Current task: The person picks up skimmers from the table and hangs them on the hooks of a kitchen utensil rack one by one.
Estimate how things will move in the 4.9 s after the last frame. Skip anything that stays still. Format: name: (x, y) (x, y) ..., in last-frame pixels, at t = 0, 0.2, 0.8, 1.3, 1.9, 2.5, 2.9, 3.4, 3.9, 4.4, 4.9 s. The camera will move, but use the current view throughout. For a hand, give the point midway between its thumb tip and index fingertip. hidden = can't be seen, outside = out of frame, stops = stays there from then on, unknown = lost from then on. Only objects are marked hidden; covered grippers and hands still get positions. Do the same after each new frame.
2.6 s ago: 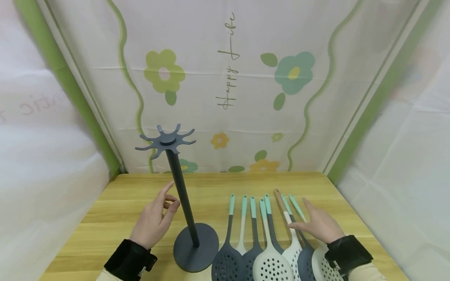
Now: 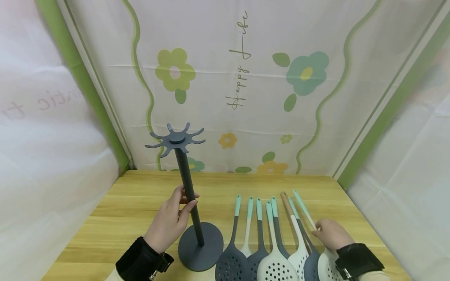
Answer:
white skimmer with mint handle: (314, 228) (312, 227) (302, 224) (294, 221) (285, 220) (280, 217) (276, 215) (270, 212) (268, 208) (264, 203) (258, 197)
right hand: (315, 235) (311, 232) (300, 229) (294, 229) (284, 225) (278, 225) (275, 222) (270, 219) (265, 213) (261, 207) (254, 202)

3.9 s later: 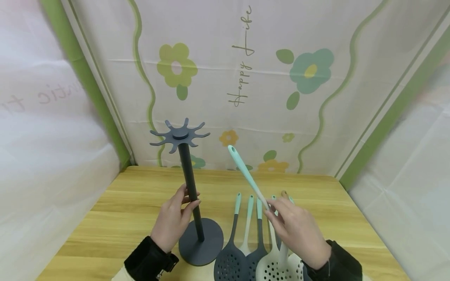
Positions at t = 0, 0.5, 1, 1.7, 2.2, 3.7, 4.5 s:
white skimmer with mint handle: (268, 208) (265, 202) (258, 196) (251, 192) (250, 193) (235, 196) (228, 194)
right hand: (265, 212) (261, 206) (254, 201) (247, 197) (247, 198) (232, 203) (223, 203)

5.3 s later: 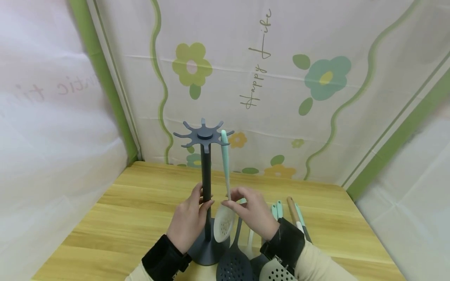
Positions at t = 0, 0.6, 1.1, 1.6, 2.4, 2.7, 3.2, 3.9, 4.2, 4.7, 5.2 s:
right hand: (224, 202) (222, 204) (231, 200) (242, 202) (257, 208) (262, 211) (274, 215) (290, 219) (298, 222) (306, 228) (311, 236)

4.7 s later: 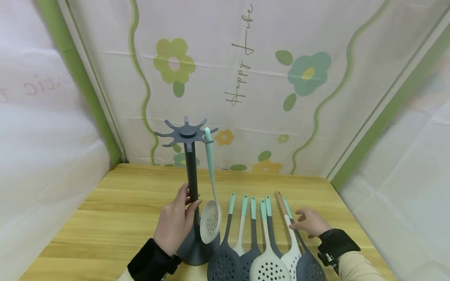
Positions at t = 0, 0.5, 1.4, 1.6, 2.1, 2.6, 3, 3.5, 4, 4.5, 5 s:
dark gray skimmer with mint handle: (297, 233) (297, 233) (297, 232) (297, 232) (299, 232) (300, 229) (299, 225) (298, 221) (295, 217) (295, 214) (291, 211)
right hand: (294, 221) (299, 228) (297, 238) (298, 238) (300, 236) (300, 232) (298, 228) (298, 223) (295, 220) (293, 216) (288, 212)

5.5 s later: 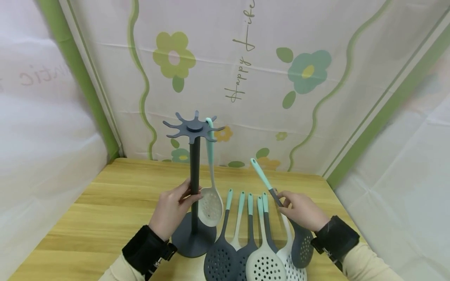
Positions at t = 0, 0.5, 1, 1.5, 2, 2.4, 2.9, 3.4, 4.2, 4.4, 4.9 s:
dark gray skimmer with mint handle: (281, 205) (276, 205) (271, 206) (266, 205) (263, 205) (260, 203) (255, 197) (250, 190) (246, 183) stops
right hand: (278, 206) (273, 206) (267, 207) (263, 207) (258, 205) (255, 203) (251, 198) (245, 191) (241, 183) (242, 182) (240, 186)

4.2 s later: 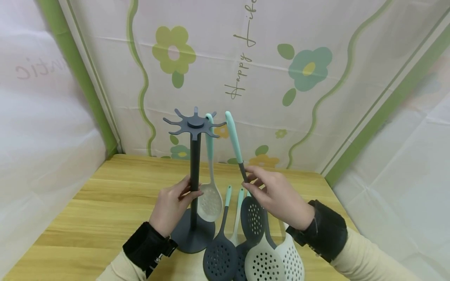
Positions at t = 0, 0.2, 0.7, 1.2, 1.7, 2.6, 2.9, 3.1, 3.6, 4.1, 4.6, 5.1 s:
dark gray skimmer with mint handle: (246, 180) (246, 180) (244, 182) (239, 184) (232, 184) (224, 180) stops
left hand: (199, 190) (199, 190) (200, 189) (200, 188) (200, 189) (200, 189) (200, 188) (199, 188) (199, 188) (198, 179) (199, 184) (199, 185)
right hand: (241, 180) (242, 180) (241, 183) (235, 185) (229, 185) (221, 183) (218, 183) (217, 184) (218, 183) (225, 182) (238, 182) (250, 180)

